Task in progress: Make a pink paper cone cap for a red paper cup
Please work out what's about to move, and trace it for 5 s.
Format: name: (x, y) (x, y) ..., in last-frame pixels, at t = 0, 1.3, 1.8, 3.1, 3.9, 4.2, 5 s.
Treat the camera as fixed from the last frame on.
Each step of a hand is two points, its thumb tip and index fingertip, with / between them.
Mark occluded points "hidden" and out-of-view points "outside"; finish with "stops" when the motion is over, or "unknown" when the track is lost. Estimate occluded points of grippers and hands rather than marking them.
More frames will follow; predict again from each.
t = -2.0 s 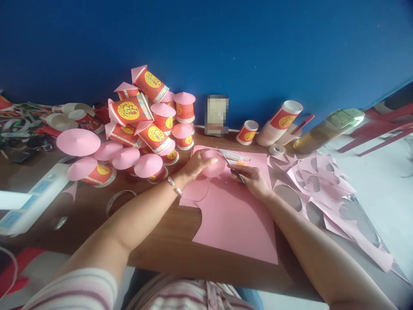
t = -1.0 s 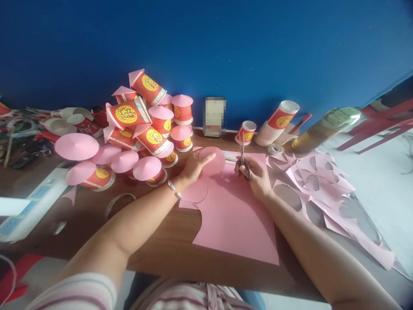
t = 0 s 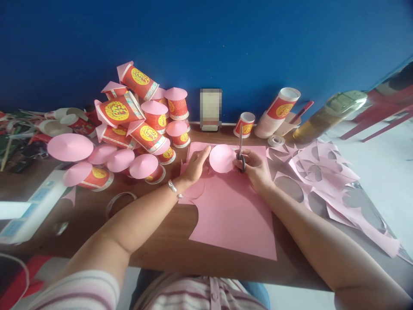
pink paper circle: (222, 158) hidden (214, 151) (212, 146) stops
dark-handled scissors: (241, 155) (235, 160) (233, 159) (232, 165) (235, 172) (230, 177) (230, 177)
right hand: (234, 160)/(238, 154) (232, 164)/(229, 158) (232, 163)/(227, 157) (236, 163)/(230, 155) (245, 169)/(238, 163) (227, 181)/(225, 182) (239, 166)/(238, 168)

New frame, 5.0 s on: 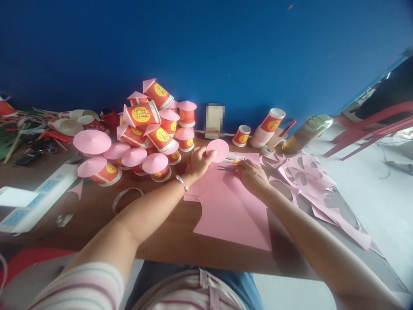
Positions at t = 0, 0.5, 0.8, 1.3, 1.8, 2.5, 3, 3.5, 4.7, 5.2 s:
pink paper circle: (217, 151) (218, 146) (225, 136) (209, 154) (213, 173) (212, 183) (213, 180) (213, 169) (216, 172) (210, 164)
left hand: (216, 151)/(211, 158) (218, 146)/(212, 153) (226, 136)/(214, 145) (209, 155)/(203, 163) (212, 170)/(204, 174) (212, 180)/(206, 179) (214, 177)/(203, 177) (213, 166)/(204, 172) (216, 173)/(213, 174) (210, 164)/(205, 168)
right hand: (238, 170)/(236, 173) (233, 172)/(233, 172) (220, 178)/(223, 185) (236, 161)/(234, 165) (241, 158)/(239, 160) (238, 161)/(232, 157) (239, 162)/(238, 164) (246, 172)/(243, 170) (225, 175)/(228, 169) (233, 179)/(229, 172)

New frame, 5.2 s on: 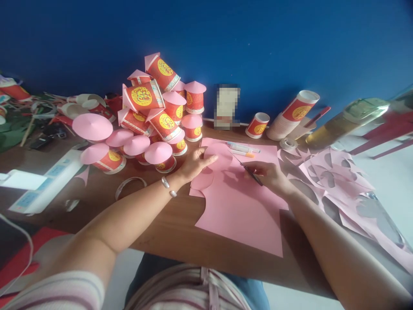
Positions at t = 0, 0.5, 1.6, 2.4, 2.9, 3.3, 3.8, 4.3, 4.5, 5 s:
pink paper circle: (218, 157) hidden (217, 157) (221, 159) (226, 175) (224, 181) (222, 184) stops
white glue stick: (240, 147) (240, 147) (240, 147) (240, 147) (240, 147) (240, 147) (240, 147) (241, 147) (234, 152) (235, 158)
right hand: (244, 175)/(240, 166) (245, 179)/(237, 172) (245, 179)/(239, 173) (253, 170)/(244, 161) (255, 172)/(249, 162) (253, 175)/(244, 163) (255, 151)/(249, 148) (247, 149)/(245, 147) (235, 157)/(236, 155) (237, 159)/(233, 159)

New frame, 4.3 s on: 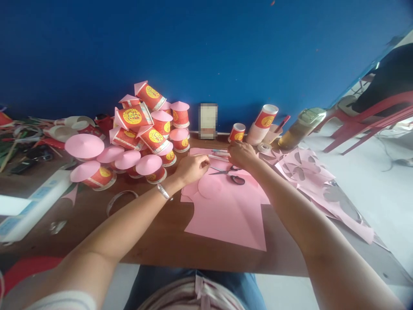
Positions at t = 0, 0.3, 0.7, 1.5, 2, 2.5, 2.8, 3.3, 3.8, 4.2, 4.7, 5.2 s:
white glue stick: (222, 153) (214, 157) (214, 161) (214, 162) (213, 166) (209, 166) (210, 167) (211, 168) (216, 172) stops
left hand: (208, 165)/(208, 166) (212, 164)/(209, 152) (211, 165)/(211, 160) (214, 171)/(213, 161) (214, 168)/(211, 169) (214, 169)/(208, 169) (213, 170)/(208, 171) (213, 172)/(211, 170) (205, 169)/(205, 169) (208, 177)/(204, 177) (209, 179)/(204, 178) (210, 180)/(204, 178)
right hand: (230, 155)/(229, 153) (220, 162)/(220, 161) (220, 163)/(218, 164) (222, 161)/(225, 161) (224, 157)/(226, 172) (222, 160)/(229, 175) (223, 161)/(229, 176) (222, 162)/(223, 174) (212, 175)/(218, 178) (213, 178)/(217, 180) (210, 180)/(215, 181) (215, 177)/(219, 179)

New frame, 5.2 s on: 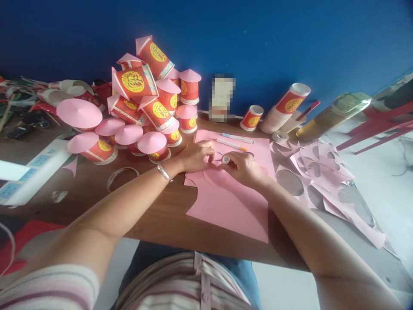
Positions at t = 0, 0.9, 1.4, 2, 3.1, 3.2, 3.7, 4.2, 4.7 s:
white glue stick: (225, 160) (222, 164) (226, 161) (238, 153) (226, 161) (222, 164) (232, 158) (233, 144) (222, 152)
left hand: (216, 166)/(209, 163) (215, 165)/(209, 163) (214, 165)/(208, 163) (212, 164)/(208, 163) (213, 163)/(208, 163) (215, 164)/(209, 163) (212, 164)/(208, 163) (223, 162)/(220, 149) (225, 157)/(225, 149)
right hand: (222, 163)/(227, 166) (218, 166)/(221, 168) (224, 165)/(229, 168) (234, 156)/(236, 160) (221, 165)/(224, 167) (219, 167)/(221, 169) (230, 161)/(234, 165) (240, 142)/(238, 150) (232, 148)/(227, 154)

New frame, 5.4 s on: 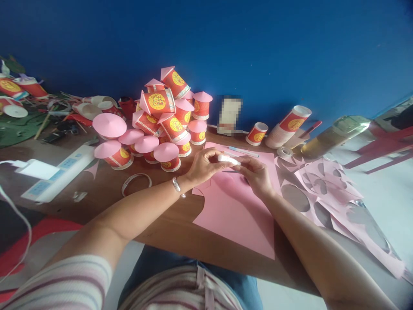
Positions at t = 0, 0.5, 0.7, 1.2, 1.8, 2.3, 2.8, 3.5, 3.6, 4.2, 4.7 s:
pink paper circle: (223, 183) (223, 183) (223, 183) (223, 183) (223, 183) (223, 183) (226, 183) (236, 157) (235, 157) (232, 161) (235, 166)
white glue stick: (228, 160) (240, 152) (239, 153) (233, 157) (232, 158) (236, 156) (233, 161) (236, 163) (236, 163) (239, 166) hidden
left hand: (234, 165)/(222, 164) (222, 167)/(223, 155) (220, 163)/(218, 162) (225, 157)/(224, 154) (228, 159)/(225, 156) (226, 173)/(223, 163) (219, 184)/(217, 173) (226, 156)/(220, 155) (226, 157)/(219, 156) (228, 156)/(219, 160) (229, 164)/(224, 165)
right hand: (233, 165)/(234, 163) (246, 156)/(245, 153) (247, 157)/(245, 157) (242, 159)/(241, 158) (240, 160)/(238, 159) (244, 159)/(241, 156) (242, 164)/(236, 159) (243, 156)/(238, 165) (244, 155)/(239, 164) (239, 162)/(240, 164) (238, 162)/(242, 167)

